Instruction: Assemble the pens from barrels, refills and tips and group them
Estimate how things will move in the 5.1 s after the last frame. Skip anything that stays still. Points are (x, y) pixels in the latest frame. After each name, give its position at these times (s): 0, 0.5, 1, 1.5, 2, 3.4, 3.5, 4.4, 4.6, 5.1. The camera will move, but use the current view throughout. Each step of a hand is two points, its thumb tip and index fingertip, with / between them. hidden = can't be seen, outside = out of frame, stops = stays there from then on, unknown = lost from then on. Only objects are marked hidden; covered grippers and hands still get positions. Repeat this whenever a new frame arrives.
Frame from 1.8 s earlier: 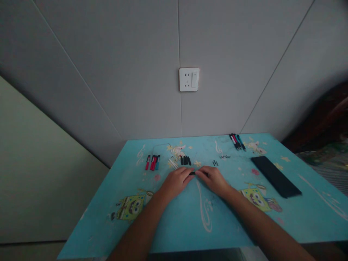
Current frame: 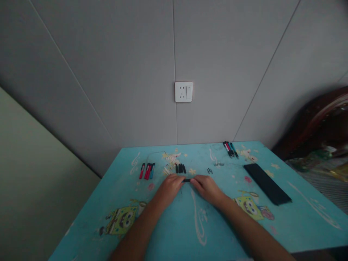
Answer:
blue pen with black grip: (185, 181) (188, 181) (184, 177) (184, 177) (186, 179) (187, 181) (187, 181) (175, 175) stops
left hand: (185, 184)/(189, 179) (186, 185)/(190, 179) (183, 180)/(184, 174) (183, 181)/(186, 177) (185, 183)/(187, 180) (184, 184)/(189, 180) (183, 182)/(186, 178) (171, 168)/(166, 160) (174, 170)/(169, 161) (172, 170)/(165, 159)
right hand: (192, 182)/(192, 185) (195, 180)/(195, 186) (217, 165)/(216, 163) (199, 174)/(196, 171) (195, 179)/(192, 177) (194, 178)/(197, 188) (194, 177)/(197, 189) (189, 182)/(188, 192) (191, 180)/(189, 190) (186, 188)/(184, 189)

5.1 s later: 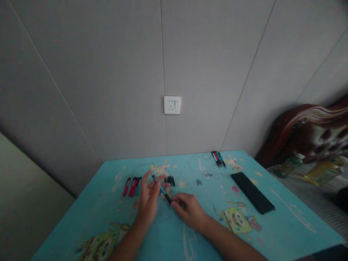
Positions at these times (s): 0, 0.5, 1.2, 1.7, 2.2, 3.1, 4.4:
blue pen with black grip: (163, 191) (163, 193) (173, 176) (231, 160) (223, 159) stops
left hand: (159, 183)/(152, 172) (158, 184)/(152, 175) (162, 184)/(156, 171) (170, 194)/(174, 192) (169, 194)/(173, 193) (170, 194)/(174, 195) (156, 191)/(161, 189)
right hand: (174, 203)/(173, 205) (173, 206)/(173, 208) (187, 186)/(184, 194) (238, 165)/(241, 170) (229, 165)/(232, 167) (226, 166)/(226, 163) (176, 186)/(174, 182)

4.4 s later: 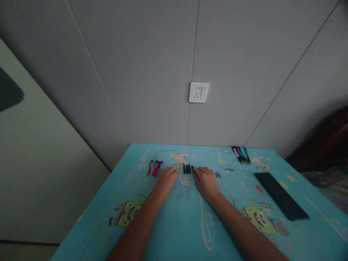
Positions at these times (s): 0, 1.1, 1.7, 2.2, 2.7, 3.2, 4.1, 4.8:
blue pen barrel: (160, 167) (160, 167) (162, 165) (166, 161) (167, 162) (188, 173) (194, 181) (182, 170)
left hand: (175, 176)/(180, 175) (162, 167)/(161, 166) (163, 170)/(163, 167) (166, 162)/(168, 159) (170, 163)/(168, 155) (186, 173)/(182, 171) (193, 185)/(193, 181) (183, 173)/(188, 170)
right hand: (195, 174)/(193, 171) (194, 185)/(193, 186) (207, 174)/(206, 174) (180, 159)/(181, 155) (188, 164)/(186, 164) (198, 178)/(192, 173) (199, 180)/(196, 176) (206, 174)/(205, 174)

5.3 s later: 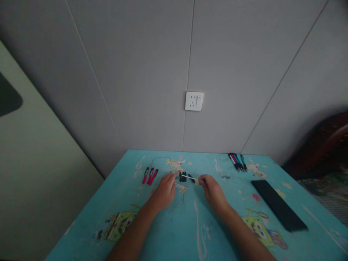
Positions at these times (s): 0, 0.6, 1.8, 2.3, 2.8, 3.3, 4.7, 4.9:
blue pen barrel: hidden hidden hidden hidden (184, 186) (186, 188) (189, 192) (186, 195)
white pen refill: (192, 178) (190, 185) (187, 189) (189, 192) (189, 183) (193, 185) (195, 187) (197, 186)
left hand: (175, 183)/(180, 176) (181, 188)/(186, 183) (183, 193)/(186, 190) (184, 194)/(186, 192) (183, 188)/(184, 191) (189, 191)/(191, 192) (193, 196)/(193, 203) (193, 195)/(196, 198)
right hand: (201, 181)/(199, 182) (197, 185)/(195, 185) (193, 189)/(190, 189) (193, 188)/(190, 189) (194, 185)/(193, 180) (197, 182)/(193, 183) (196, 187)/(193, 195) (199, 186)/(194, 190)

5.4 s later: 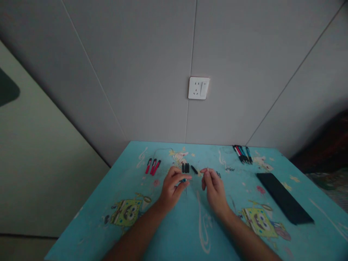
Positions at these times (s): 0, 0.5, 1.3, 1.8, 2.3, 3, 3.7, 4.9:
blue pen barrel: (184, 181) (190, 180) (199, 178) (210, 175) (205, 177) (197, 180) (195, 179) (186, 174)
white pen refill: (208, 170) (195, 179) (209, 177) hidden hidden hidden (208, 175) (199, 174)
left hand: (188, 182)/(192, 177) (191, 186)/(193, 176) (201, 187)/(200, 195) (194, 179)/(197, 181) (192, 177)/(195, 176) (194, 183)/(198, 176) (194, 182)/(198, 179) (187, 177)/(189, 173)
right hand: (207, 173)/(202, 172) (192, 179)/(191, 190) (201, 175)/(199, 171) (211, 177)/(209, 171) unknown

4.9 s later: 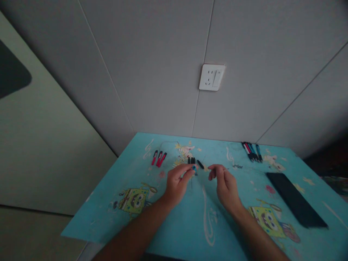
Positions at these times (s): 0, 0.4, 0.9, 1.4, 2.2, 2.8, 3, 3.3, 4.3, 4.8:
blue pen barrel: (194, 168) (201, 183) (202, 181) (197, 170) (199, 173) (199, 173) (200, 175) (199, 174) (200, 174) (195, 174)
white pen refill: (207, 170) (207, 180) (207, 175) (207, 171) (204, 175) (201, 175) (202, 175) (204, 176) (210, 177) (230, 184)
left hand: (194, 172)/(197, 168) (198, 184)/(204, 177) (199, 184)/(203, 176) (193, 174)/(199, 165) (195, 176)/(200, 171) (195, 177)/(200, 171) (197, 178)/(201, 173) (196, 178)/(201, 172) (198, 176)/(203, 173) (191, 176)/(197, 170)
right hand: (219, 169)/(209, 169) (202, 179)/(193, 172) (211, 175)/(202, 166) (211, 179)/(205, 165) (206, 176)/(205, 176) (204, 177)/(200, 178) (205, 176)/(201, 180) (204, 177)/(201, 178) (208, 178)/(203, 180) (236, 189)/(228, 187)

